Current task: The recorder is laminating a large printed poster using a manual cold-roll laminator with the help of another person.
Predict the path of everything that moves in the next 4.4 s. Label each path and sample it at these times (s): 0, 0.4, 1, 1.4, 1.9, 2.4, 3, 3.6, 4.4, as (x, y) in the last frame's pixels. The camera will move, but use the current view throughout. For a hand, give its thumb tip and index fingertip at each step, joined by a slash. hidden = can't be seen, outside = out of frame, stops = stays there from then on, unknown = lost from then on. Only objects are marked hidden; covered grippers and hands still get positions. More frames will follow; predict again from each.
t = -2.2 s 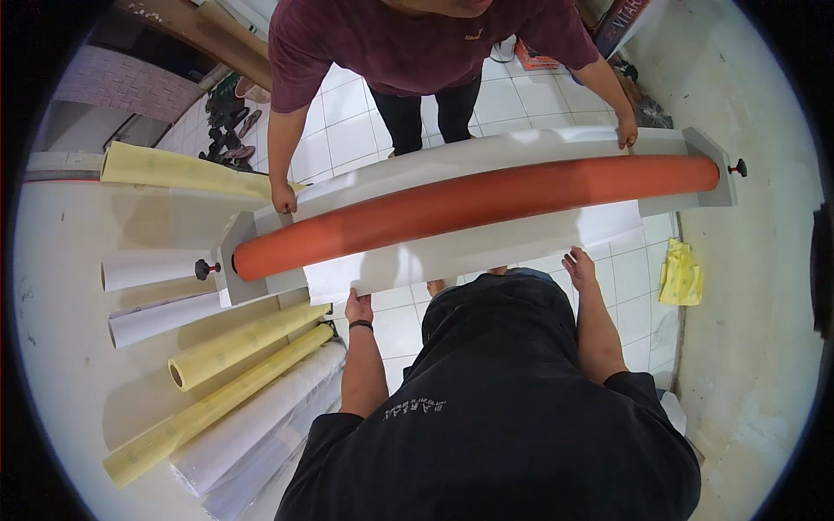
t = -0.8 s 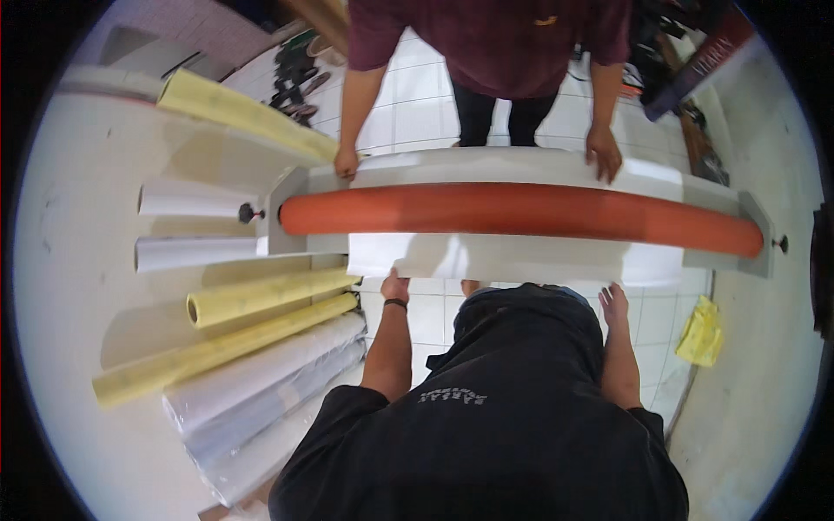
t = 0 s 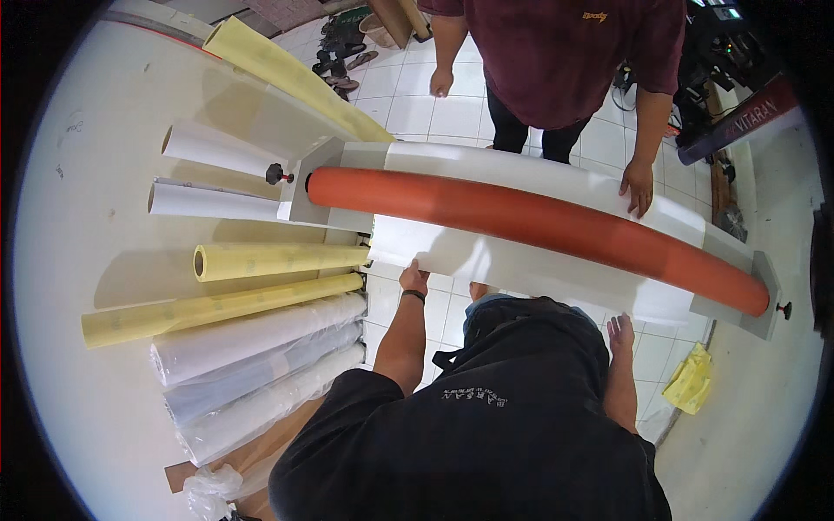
large white poster sheet: (524, 264) (526, 263) (522, 260) (522, 257) (522, 254) (530, 262) (539, 266) (542, 266) (528, 263)
left hand: (414, 257)/(419, 257) (414, 257)/(419, 256) (415, 253)/(418, 254) (415, 248)/(418, 248) (415, 247)/(417, 248) (409, 249)/(413, 248) stops

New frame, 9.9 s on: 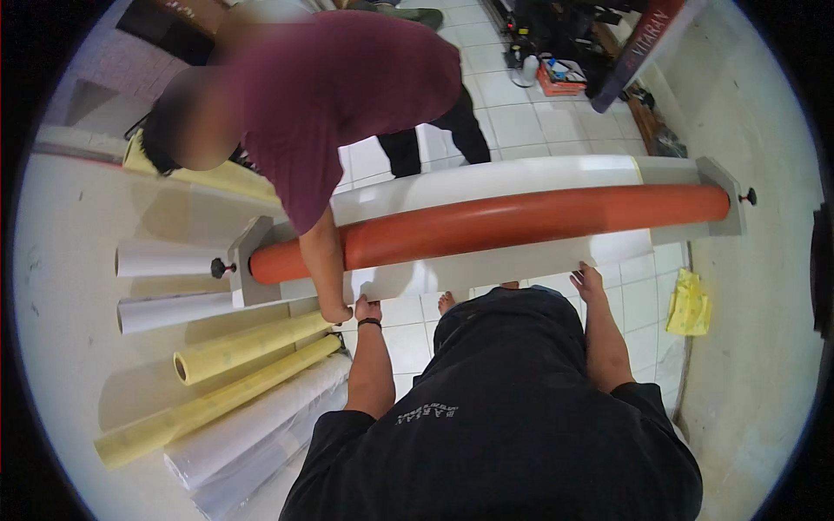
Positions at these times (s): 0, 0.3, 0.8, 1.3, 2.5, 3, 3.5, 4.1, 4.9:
right hand: (579, 261)/(578, 259) (583, 260)/(581, 259) (585, 260)/(581, 259) (586, 258)/(582, 258) (587, 256)/(583, 256) (596, 261)/(591, 261) (584, 253)/(581, 255) (595, 253)/(591, 257) (599, 251)/(595, 254)

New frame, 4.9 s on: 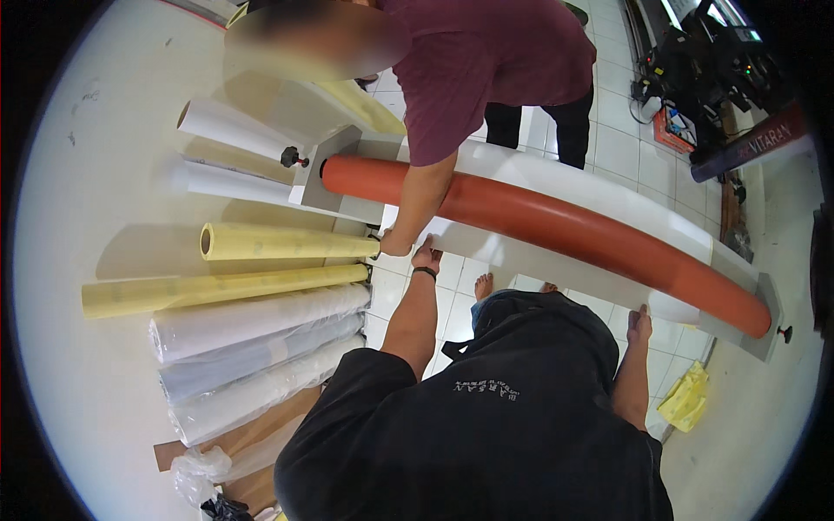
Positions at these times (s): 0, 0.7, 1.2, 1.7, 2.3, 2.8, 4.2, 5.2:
large white poster sheet: (537, 260) (532, 260) (532, 260) (533, 259) (534, 263) (539, 263) (538, 267) (551, 270)
left hand: (427, 235)/(429, 235) (427, 236)/(429, 237) (428, 237)/(428, 239) (427, 237)/(428, 238) (423, 236)/(427, 238) (423, 234)/(427, 235) (440, 250)/(441, 260) (508, 274)/(509, 261)

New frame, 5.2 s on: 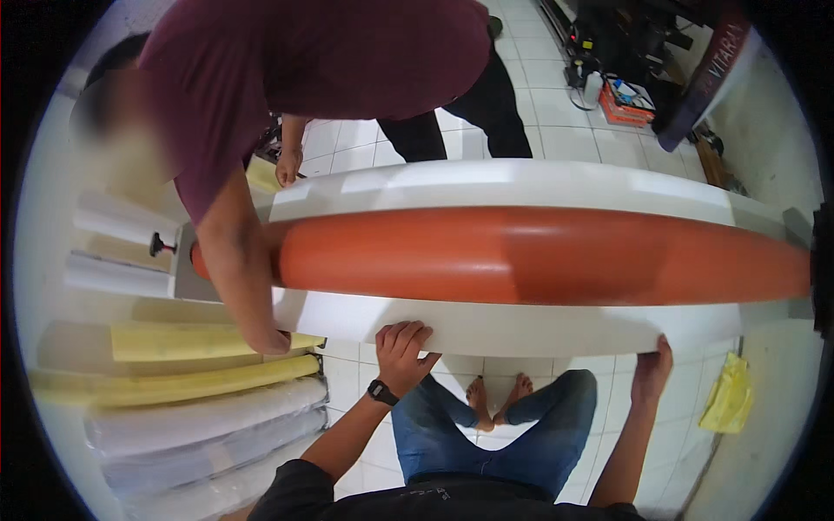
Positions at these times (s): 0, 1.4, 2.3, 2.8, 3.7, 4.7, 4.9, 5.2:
large white poster sheet: (502, 326) (471, 299) (509, 322) (504, 346) (452, 305) (462, 305) (470, 301) (512, 309)
left hand: (436, 347)/(428, 329) (429, 323)/(429, 323) (425, 324)/(422, 324) (428, 323)/(426, 323) (432, 322)/(428, 324) (427, 324)/(424, 326) (434, 323)/(432, 324) (422, 325)/(421, 324)
right hand: (665, 340)/(656, 329) (624, 330)/(616, 326) (600, 353)/(622, 326) (647, 421)/(623, 363) (599, 339)/(600, 334) (594, 330)/(586, 329) (599, 332)/(590, 330) (585, 324)/(580, 325)

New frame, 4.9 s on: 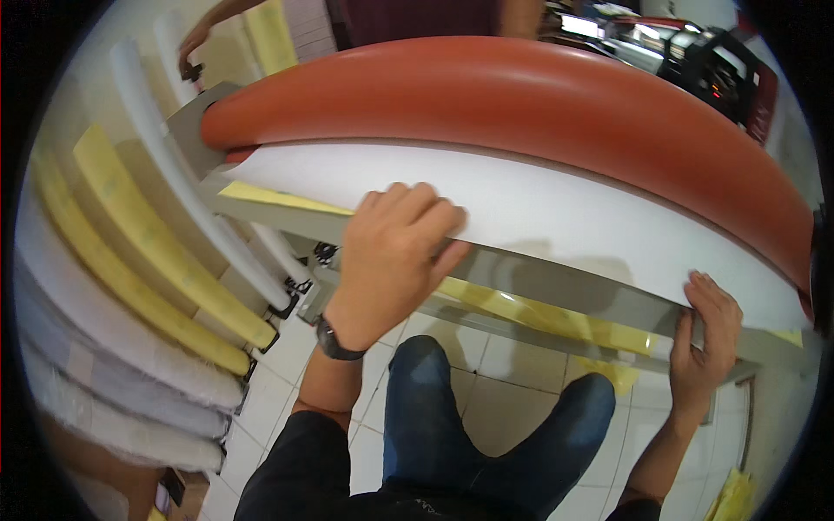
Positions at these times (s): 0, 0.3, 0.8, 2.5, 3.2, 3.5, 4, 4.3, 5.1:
large white poster sheet: (528, 203) (591, 225) (624, 235) (606, 234) (503, 202) (523, 206) (615, 236) (615, 234) (623, 235)
left hand: (452, 249)/(456, 226) (433, 242)/(438, 219) (440, 245)/(432, 218) (446, 241)/(434, 214) (464, 251)/(449, 216) (470, 251)/(458, 219) (451, 246)/(437, 220) stops
right hand: (692, 310)/(689, 291) (673, 300)/(677, 281) (666, 303)/(676, 288) (669, 305)/(680, 288) (683, 303)/(688, 282) (684, 308)/(690, 286) (665, 309)/(678, 291) stops

